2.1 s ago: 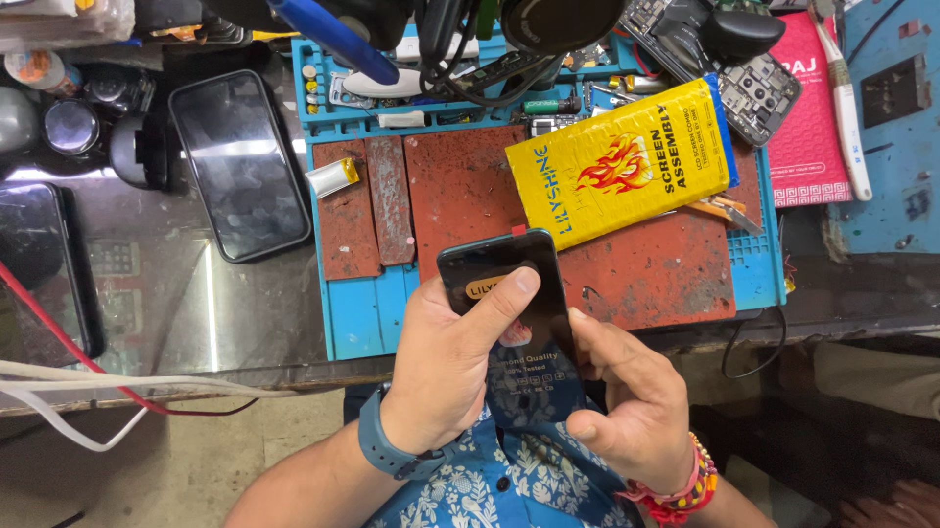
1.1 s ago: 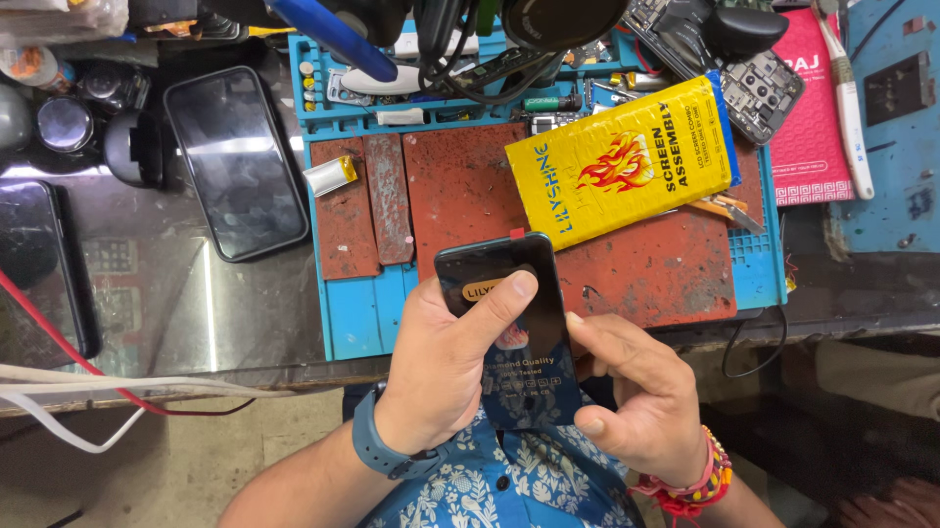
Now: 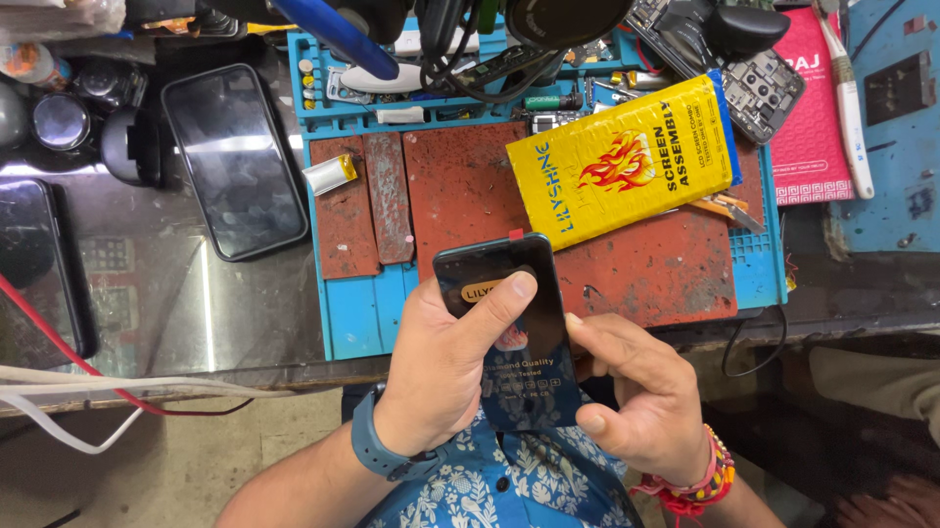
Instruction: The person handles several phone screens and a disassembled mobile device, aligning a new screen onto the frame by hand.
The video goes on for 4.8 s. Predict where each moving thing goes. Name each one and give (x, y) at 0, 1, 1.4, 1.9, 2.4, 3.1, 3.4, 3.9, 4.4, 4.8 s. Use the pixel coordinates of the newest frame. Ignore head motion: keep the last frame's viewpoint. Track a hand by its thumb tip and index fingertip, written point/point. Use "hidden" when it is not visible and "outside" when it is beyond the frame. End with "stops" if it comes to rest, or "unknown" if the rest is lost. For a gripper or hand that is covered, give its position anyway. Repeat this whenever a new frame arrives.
black Lilyshine replacement screen: (508, 333) (524, 324) (541, 319) (536, 316) (541, 307) (543, 313) (547, 317) (546, 319) (544, 315) (526, 308)
left hand: (519, 284)/(530, 265) (447, 243)/(534, 237) (431, 264)/(550, 269) (444, 257)/(558, 250) (449, 246)/(557, 243) (463, 266)/(573, 263) (462, 274)/(580, 277) (458, 272)/(584, 286) (466, 265)/(582, 275) (452, 251)/(564, 262)
right hand: (581, 424)/(573, 325) (563, 373)/(583, 298) (571, 370)/(593, 294) (563, 369)/(594, 284) (567, 371)/(615, 290) (569, 371)/(618, 285) (568, 375)/(625, 291) (568, 386)/(641, 307) (570, 372)/(622, 283) (588, 364)/(609, 291)

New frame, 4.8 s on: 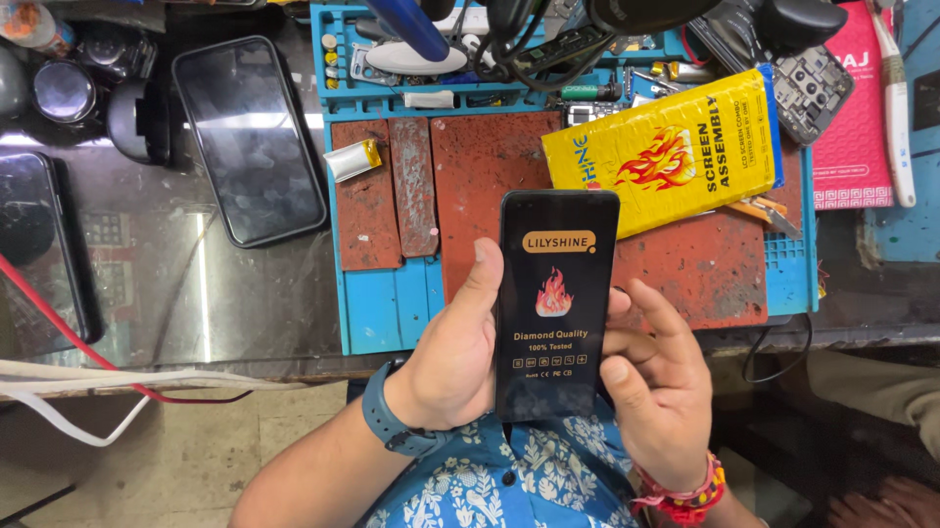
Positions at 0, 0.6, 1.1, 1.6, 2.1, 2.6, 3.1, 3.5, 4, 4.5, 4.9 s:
black Lilyshine replacement screen: (554, 304) (562, 317) (565, 322) (558, 312) (559, 308) (562, 311) (569, 319) (570, 313) (554, 299) stops
left hand: (479, 240)/(596, 257) (484, 257)/(603, 282) (495, 262)/(611, 287) (493, 246)/(611, 285) (482, 241)/(601, 269) (483, 247)/(603, 272) (567, 313)/(611, 306) (526, 263)/(611, 293) (481, 225)/(594, 248) (482, 228)/(600, 252) (488, 231)/(600, 257)
right hand: (610, 362)/(635, 288) (671, 337)/(673, 305) (668, 261)/(676, 224) (638, 223)/(637, 201) (674, 214)/(666, 204) (662, 225)/(658, 211) (654, 240)/(649, 229) (658, 245)/(651, 235) (665, 243)/(654, 233) stops

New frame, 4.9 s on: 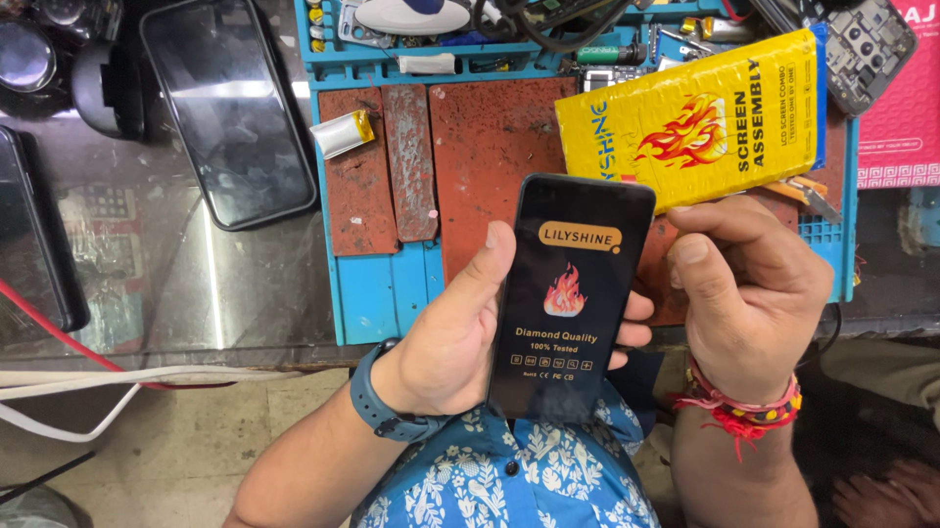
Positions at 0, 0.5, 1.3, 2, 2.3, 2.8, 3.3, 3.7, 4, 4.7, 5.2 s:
black Lilyshine replacement screen: (568, 298) (549, 284) (443, 316) (430, 317) (471, 345) (517, 305) (534, 303) (530, 303) (521, 286) (522, 289) (508, 259)
white charging cable: (132, 377) (132, 377) (132, 377) (91, 474) (171, 396) (200, 397) (232, 350) (256, 294) (259, 284) (267, 307) (313, 395)
left hand: (490, 219)/(618, 249) (551, 280)/(605, 244) (451, 336)/(470, 300) (445, 361)/(453, 320) (486, 404)/(498, 345) (522, 354)/(539, 311) (528, 302)/(561, 272) (504, 277)/(557, 258) (493, 276)/(543, 252) (499, 277)/(549, 248) (494, 254)/(512, 219)
right hand: (691, 238)/(685, 228) (736, 331)/(721, 311) (396, 401)/(397, 385) (438, 428)/(421, 409) (493, 415)/(486, 377) (556, 386)/(551, 363) (595, 391)/(587, 368) (632, 356)/(645, 335) (643, 371)/(635, 343) (642, 398)/(659, 390) (691, 429)/(698, 412)

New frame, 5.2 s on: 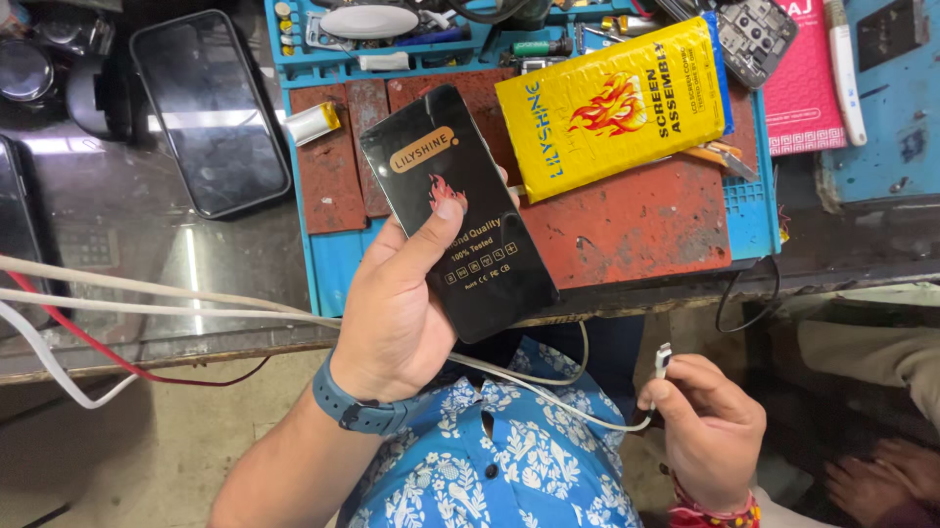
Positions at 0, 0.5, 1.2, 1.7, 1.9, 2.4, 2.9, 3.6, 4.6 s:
black Lilyshine replacement screen: (458, 214) (452, 209) (437, 206) (449, 213) (455, 217) (525, 266) (529, 270) (534, 286) (486, 224)
white charging cable: (294, 317) (284, 320) (241, 347) (243, 350) (246, 349) (242, 347) (242, 350) (181, 333) hidden
left hand: (445, 208)/(458, 182) (433, 200)/(457, 173) (416, 204)/(435, 175) (449, 231)/(464, 190) (458, 234)/(474, 201) (514, 281)/(531, 250) (500, 259)/(529, 244) (508, 264)/(527, 241) (455, 179)/(481, 157)
right hand: (656, 387)/(659, 369) (595, 377)/(583, 350) (542, 343)/(524, 329) (532, 344)/(517, 338) (531, 347)/(512, 342) (564, 329)/(561, 292) (578, 324)/(563, 296) (574, 326)/(573, 292) unknown

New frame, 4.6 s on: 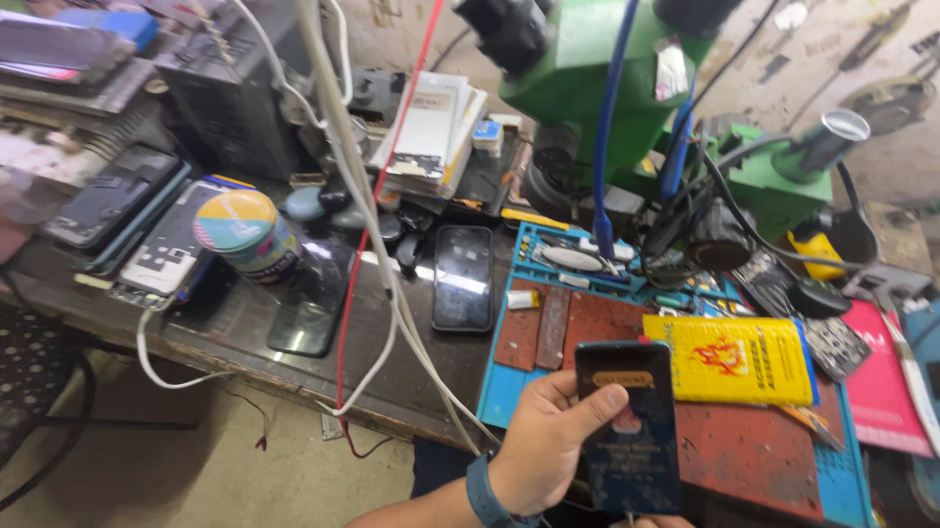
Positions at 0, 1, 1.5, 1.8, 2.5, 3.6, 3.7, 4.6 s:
black Lilyshine replacement screen: (629, 427) (628, 423) (632, 439) (650, 475) hidden hidden hidden hidden
blue disassembled phone frame: hidden hidden hidden (678, 482) outside (641, 498) (629, 472) (610, 473)
white charging cable: hidden (410, 416) (421, 431) (412, 438) (421, 444) stops
left hand: (615, 392)/(631, 383) (600, 385)/(628, 389) (599, 388)/(628, 389) (653, 439)/(650, 404) outside/(722, 486) (653, 495)/(689, 422) (626, 448)/(671, 392) (657, 510)/(652, 388)

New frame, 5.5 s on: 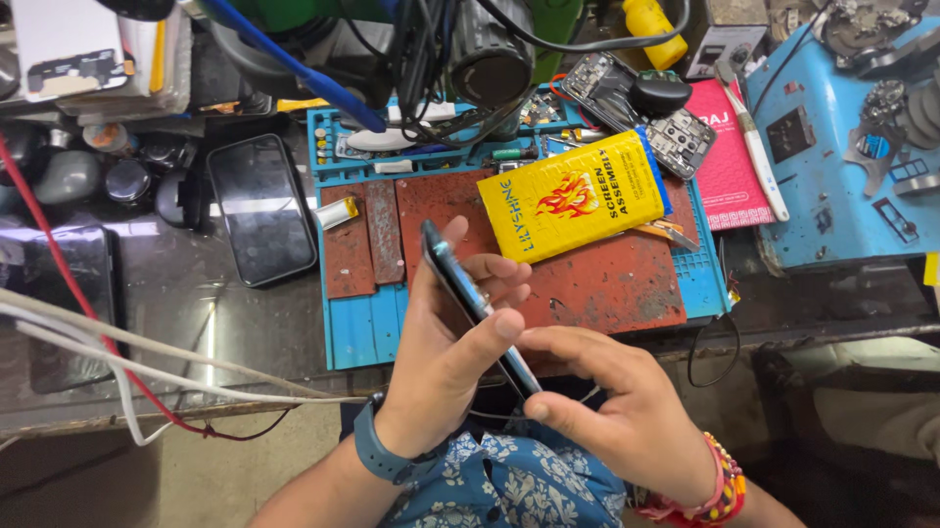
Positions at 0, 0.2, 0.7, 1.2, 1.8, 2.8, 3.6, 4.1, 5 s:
black Lilyshine replacement screen: (473, 312) (473, 322) (483, 309) (506, 274) (520, 266) (525, 256) (547, 250) (552, 251) (563, 257)
blue disassembled phone frame: (483, 312) (499, 302) (511, 271) (493, 275) (474, 279) hidden (510, 261) stops
left hand: (511, 317)/(463, 223) (510, 305)/(488, 232) (522, 266)/(499, 228) (445, 222)/(504, 206) (424, 220)/(499, 204) (438, 218)/(503, 205) (507, 298)/(518, 216) (511, 302)/(499, 218) (512, 305)/(499, 221)
right hand: (530, 410)/(524, 339) (549, 378)/(537, 323) (541, 343)/(535, 298) (548, 318)/(528, 308) (567, 305)/(538, 286) (566, 315)/(551, 301) (579, 305)/(557, 275) (583, 311)/(572, 279) (591, 329)/(586, 294)

